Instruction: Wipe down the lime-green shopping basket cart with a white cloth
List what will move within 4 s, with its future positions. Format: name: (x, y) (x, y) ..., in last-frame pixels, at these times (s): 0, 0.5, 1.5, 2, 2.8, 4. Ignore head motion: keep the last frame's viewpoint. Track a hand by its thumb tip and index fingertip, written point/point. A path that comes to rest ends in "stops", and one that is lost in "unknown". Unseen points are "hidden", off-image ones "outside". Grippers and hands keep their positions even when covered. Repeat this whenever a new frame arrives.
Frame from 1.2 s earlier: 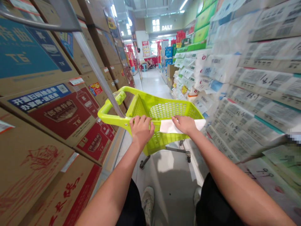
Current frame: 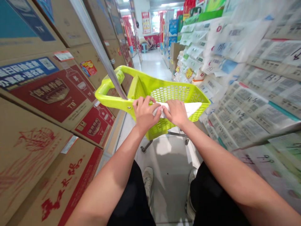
white cloth: (179, 110) (185, 110) (183, 107) (172, 109) (171, 110) (186, 108)
left hand: (160, 107)/(160, 107) (154, 105)/(153, 97) (161, 111)/(157, 97) (153, 107)/(150, 96) (152, 108)/(153, 101) (134, 101)/(130, 93)
right hand: (164, 106)/(166, 106) (179, 103)/(182, 107) (172, 104)/(174, 104) (162, 106)/(164, 105) (160, 109)/(158, 104) (183, 102)/(185, 106)

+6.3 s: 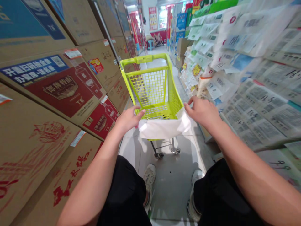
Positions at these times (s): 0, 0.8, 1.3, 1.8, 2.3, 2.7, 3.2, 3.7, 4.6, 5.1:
lime-green shopping basket cart: (155, 97) (154, 94) (158, 94) (161, 93) (166, 95) (171, 95) (167, 94) (171, 94) stops
white cloth: (165, 127) (159, 124) (163, 125) (162, 127) (162, 129) (168, 130) (163, 128) (163, 127) (161, 129) (163, 130)
left hand: (145, 111)/(140, 109) (140, 109)/(139, 97) unknown
right hand: (187, 104)/(190, 104) (153, 127)/(158, 123) (149, 129)/(154, 127) (157, 130)/(159, 128) (160, 130)/(159, 130) (157, 131)/(157, 129) (161, 128)/(161, 128) (152, 128)/(155, 126) (157, 130)/(159, 130) (152, 130)/(155, 129)

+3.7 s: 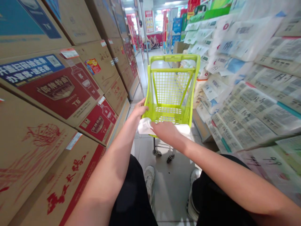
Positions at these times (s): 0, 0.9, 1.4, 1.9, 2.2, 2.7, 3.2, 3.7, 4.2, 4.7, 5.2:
lime-green shopping basket cart: (170, 95) (171, 97) (171, 96) (169, 96) (169, 96) (169, 96) (169, 96) (168, 96) (168, 93) (171, 92) (176, 92)
white cloth: (163, 128) (161, 130) (163, 131) (159, 136) (164, 135) (175, 116) (183, 118) (177, 114) (173, 113) (180, 103) (172, 108)
left hand: (150, 108)/(150, 98) (146, 108)/(146, 97) (149, 111)/(150, 98) (157, 125)/(157, 120) (154, 136)/(152, 134) (160, 128)/(157, 128) (168, 133)/(166, 128) (160, 138)/(164, 120) (155, 117)/(152, 121) (140, 112)/(142, 115) (151, 112)/(145, 108)
right hand: (152, 129)/(155, 127) (157, 131)/(159, 131) (153, 131)/(155, 131) (165, 126)/(171, 122) (173, 126)/(185, 132) (186, 96)/(187, 100) (194, 96)/(195, 87) (175, 113)/(176, 115) (163, 127)/(165, 122) (169, 106)/(172, 106) (157, 115)/(157, 108)

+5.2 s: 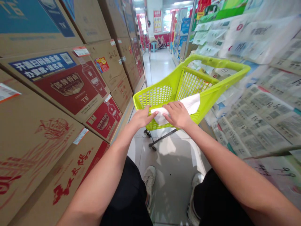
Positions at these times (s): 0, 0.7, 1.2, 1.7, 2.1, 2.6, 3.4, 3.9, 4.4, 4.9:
lime-green shopping basket cart: (184, 93) (185, 92) (186, 92) (184, 93) (189, 93) (190, 95) (190, 96) (187, 99) (174, 102) (162, 99)
white cloth: (179, 109) (176, 111) (185, 107) (203, 99) (180, 111) (207, 102) (209, 102) (209, 105) (208, 108) (185, 116)
left hand: (158, 112)/(152, 108) (153, 119)/(152, 117) (155, 118)/(151, 117) (153, 118)/(151, 116) (158, 121)/(156, 119) (155, 119)/(151, 116) (153, 115)/(152, 107) (151, 101)/(149, 109) (136, 97)/(139, 99) (154, 102)/(148, 107)
right hand: (163, 115)/(163, 108) (164, 117)/(163, 107) (165, 116)/(168, 105) (185, 104)/(185, 98) (162, 114)/(165, 112) (179, 107)/(186, 105) (179, 106)/(185, 104) (184, 105)/(187, 105) (207, 110)/(207, 102) (211, 100)/(209, 89)

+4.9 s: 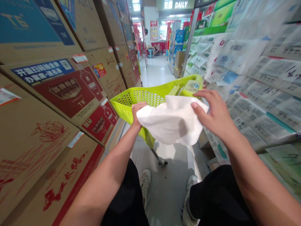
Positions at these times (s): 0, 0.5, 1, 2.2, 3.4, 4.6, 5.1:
lime-green shopping basket cart: (155, 104) (152, 100) (147, 95) (161, 107) (168, 110) (155, 104) (158, 105)
white cloth: (173, 119) (164, 122) (173, 118) (183, 113) (204, 106) (203, 105) hidden
left hand: (148, 106)/(143, 112) (126, 96)/(140, 105) (148, 104)/(146, 106) (145, 107)/(145, 112) (137, 100)/(140, 109) (152, 103)/(147, 103) (155, 110)/(157, 103)
right hand: (193, 106)/(192, 96) (186, 100)/(184, 104) (200, 83)/(205, 84) (170, 124)/(173, 116) (214, 96)/(205, 99) (204, 93)/(187, 97) unknown

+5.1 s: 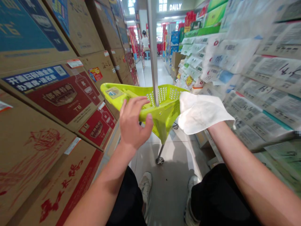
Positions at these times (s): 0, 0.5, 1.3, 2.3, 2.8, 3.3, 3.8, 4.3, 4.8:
lime-green shopping basket cart: (153, 108) (152, 107) (158, 109) (162, 108) (159, 108) (158, 107) (156, 107) (153, 107) (159, 107)
white cloth: hidden hidden (167, 121) (170, 118) (192, 117) (174, 117) (189, 116) (192, 114) (170, 115)
left hand: (150, 114)/(151, 107) (145, 112)/(144, 118) (119, 108)/(117, 107) (153, 113)/(153, 110) (152, 112)/(152, 107) (151, 112)/(150, 108) (147, 110)/(147, 106) (148, 112)/(147, 107) (154, 111)/(155, 108)

